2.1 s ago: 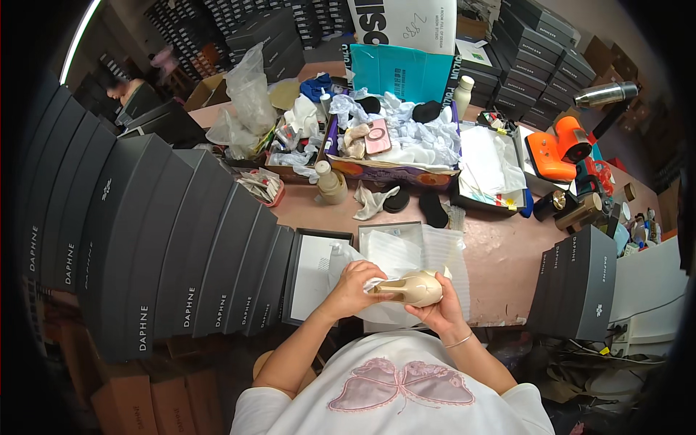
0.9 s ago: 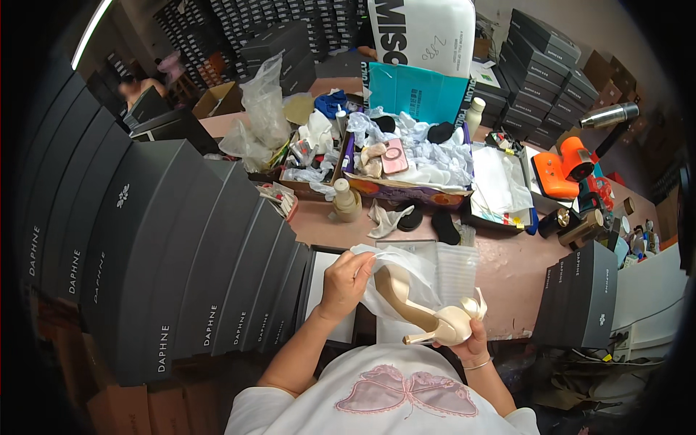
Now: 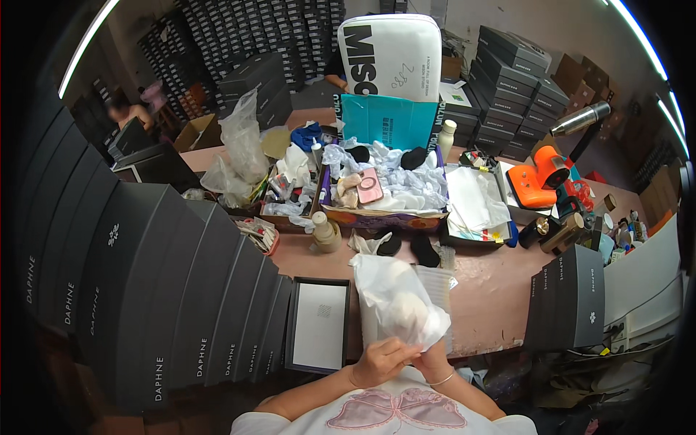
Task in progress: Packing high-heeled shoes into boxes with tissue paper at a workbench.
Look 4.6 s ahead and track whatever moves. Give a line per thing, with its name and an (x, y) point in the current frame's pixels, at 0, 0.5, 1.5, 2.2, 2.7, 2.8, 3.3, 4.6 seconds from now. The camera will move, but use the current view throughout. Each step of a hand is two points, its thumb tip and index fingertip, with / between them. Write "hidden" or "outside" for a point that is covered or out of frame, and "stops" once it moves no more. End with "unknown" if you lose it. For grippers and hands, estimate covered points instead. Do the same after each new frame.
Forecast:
cream high-heeled shoe: (405, 310) (364, 307) hidden hidden hidden hidden hidden hidden
white translucent shoe bag: (396, 298) (368, 304) (391, 310) hidden hidden hidden hidden hidden
gray shoebox base: (386, 326) (386, 326) (386, 326) (386, 326) (388, 320) (381, 320) (424, 319) (585, 296)
gray DAPHNE shoebox lid: (319, 324) (319, 324) (319, 324) (355, 315) (387, 313) (378, 314) (402, 317) (611, 286)
ribbed white tissue liner: (437, 291) (437, 291) (438, 306) (399, 316) hidden hidden hidden hidden
left hand: (415, 357)/(424, 344) (345, 334)/(347, 324) (406, 321)/(393, 310) (341, 364)/(348, 356) (357, 328)/(358, 328) (353, 331)/(353, 336) (378, 331)/(378, 323) (291, 429)/(297, 411)
right hand: (421, 317)/(410, 306) (353, 364)/(350, 345) (445, 355)/(442, 356) (402, 329)/(407, 305) (405, 304)/(417, 307) (401, 309)/(413, 310) (434, 335)/(448, 309) (211, 421)/(157, 424)

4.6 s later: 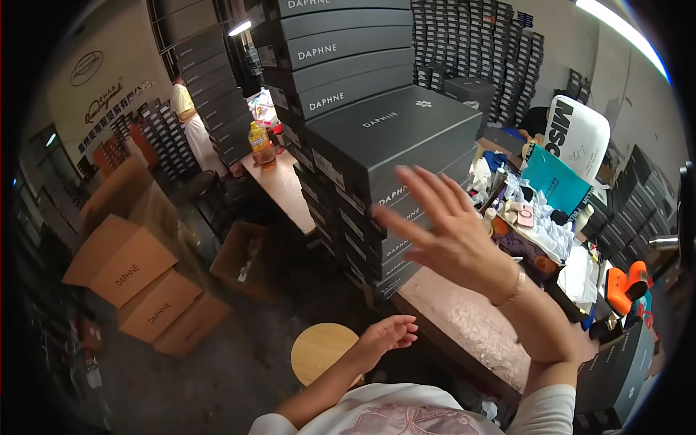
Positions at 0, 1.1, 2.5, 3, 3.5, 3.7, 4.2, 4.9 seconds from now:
gray shoebox base: (397, 163) (465, 325) (506, 312) (506, 312) (506, 312) (506, 312) (506, 312) (511, 315)
gray DAPHNE shoebox lid: (394, 120) (472, 317) (483, 295) (457, 270) stops
ribbed white tissue liner: hidden hidden (512, 306) (533, 329) (530, 336) (530, 336) (482, 293) (498, 280)
cream high-heeled shoe: hidden hidden hidden (507, 313) (501, 324) (540, 320) (551, 352) (551, 352)
white translucent shoe bag: hidden hidden hidden (507, 313) (501, 324) (539, 322) (551, 352) (551, 352)
left hand: (408, 326)/(417, 318) (445, 297)/(438, 302) (474, 278)/(471, 266) (488, 338)/(492, 327) (482, 352)/(488, 335) (482, 350)/(486, 338) (435, 322)/(438, 314) (445, 282)/(445, 279)
right hand: (421, 246)/(394, 206) (474, 360)/(490, 346) (478, 321)/(478, 318) (522, 351)/(516, 353) (499, 313)/(517, 294) (536, 321)/(558, 299) (491, 346)/(494, 330) (452, 327)/(452, 324)

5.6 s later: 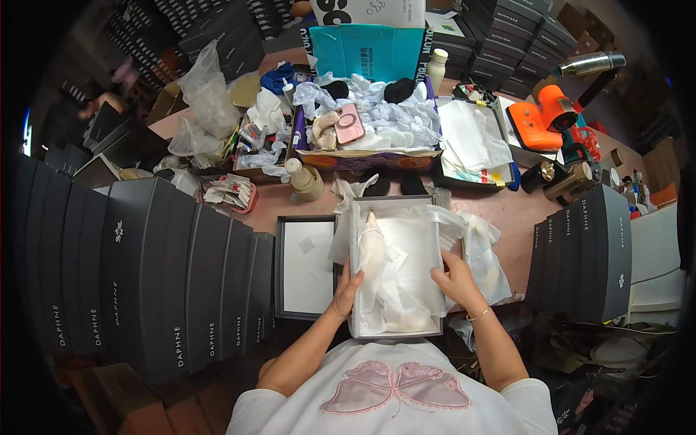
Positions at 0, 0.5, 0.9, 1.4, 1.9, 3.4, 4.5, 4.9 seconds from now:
gray shoebox base: (396, 268) (379, 264) stops
ribbed white tissue liner: (408, 261) (387, 262) (378, 273) stops
cream high-heeled shoe: (383, 277) (362, 264) (358, 266) (352, 263) (370, 238) (335, 300) (343, 299) (343, 314)
white translucent shoe bag: (386, 278) (366, 267) (364, 266) (347, 282) (300, 274) (288, 231) stops
white toe insert: hidden hidden hidden hidden hidden (339, 283) (379, 259) (379, 259)
left hand: (361, 275)/(356, 254) (358, 269)/(340, 254) (363, 293)/(347, 269) (315, 274)/(333, 261) (247, 284)/(260, 268) (309, 285)/(346, 284) (316, 285)/(342, 279) (318, 252)/(330, 260)
right hand: (434, 269)/(435, 250) (395, 271)/(413, 246) (373, 275)/(375, 260) (336, 317)/(332, 307) (400, 277)/(415, 254) (359, 282)/(362, 272) (314, 285)/(325, 288) (304, 293)/(308, 269)

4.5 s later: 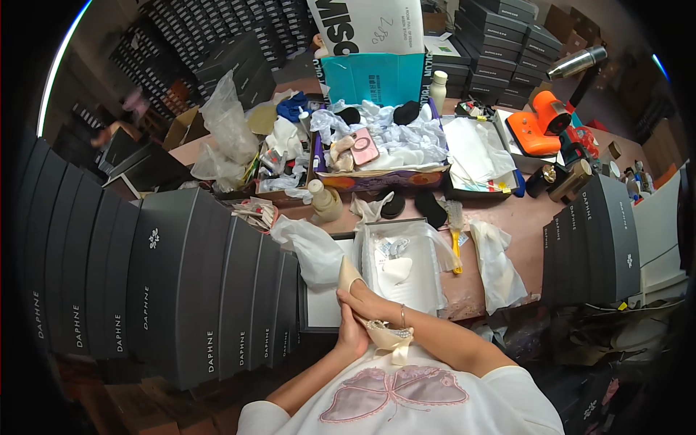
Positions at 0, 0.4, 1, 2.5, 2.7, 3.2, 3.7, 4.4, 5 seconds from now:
cream high-heeled shoe: (368, 307) (368, 322) (374, 320) (367, 308) (366, 305) (377, 311) (367, 317) (367, 312) (397, 301)
white toe insert: (398, 269) (398, 269) (398, 269) (396, 275) (400, 269) (373, 297) (361, 304) (364, 302) (394, 286)
left hand: (341, 299)/(364, 293) (340, 270)/(352, 278) (350, 276)/(357, 277) (354, 303)/(374, 304) (354, 299)/(373, 300) (350, 307)/(377, 298) (353, 309)/(370, 309) (355, 311)/(374, 311) (383, 298)/(396, 297)
right hand: (339, 298)/(349, 302) (330, 305)/(332, 285) (336, 317)/(343, 304) (401, 276)/(405, 263) (401, 271)/(405, 266) (367, 317)/(369, 309) (394, 292)/(396, 285) (404, 255)/(393, 239) (391, 292)/(401, 261)

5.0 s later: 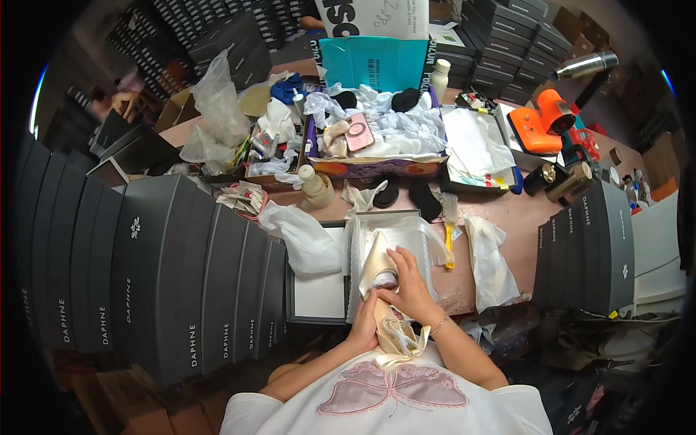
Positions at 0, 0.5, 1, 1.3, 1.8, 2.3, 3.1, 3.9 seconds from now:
cream high-heeled shoe: (387, 296) (404, 280) (396, 265) stops
cream high-heeled shoe: (490, 262) (490, 262) (481, 262) (477, 252) (322, 266) (350, 270) (373, 269) (391, 248)
white translucent shoe bag: (490, 262) (490, 262) (481, 262) (477, 252) (331, 269) (352, 274) (373, 269) (319, 252)
left hand: (372, 290)/(386, 289) (323, 413)/(328, 397) outside (400, 417)/(413, 406) (324, 267)/(338, 259) (351, 286)/(354, 263) (344, 260)/(354, 253) (318, 264)/(313, 267)
right hand: (380, 284)/(393, 253) (394, 262)/(406, 234) (480, 274)/(496, 253) (488, 260)/(481, 255) (405, 267)/(406, 280) (386, 297)/(377, 282) (400, 297)/(391, 281) (406, 259)/(408, 251)

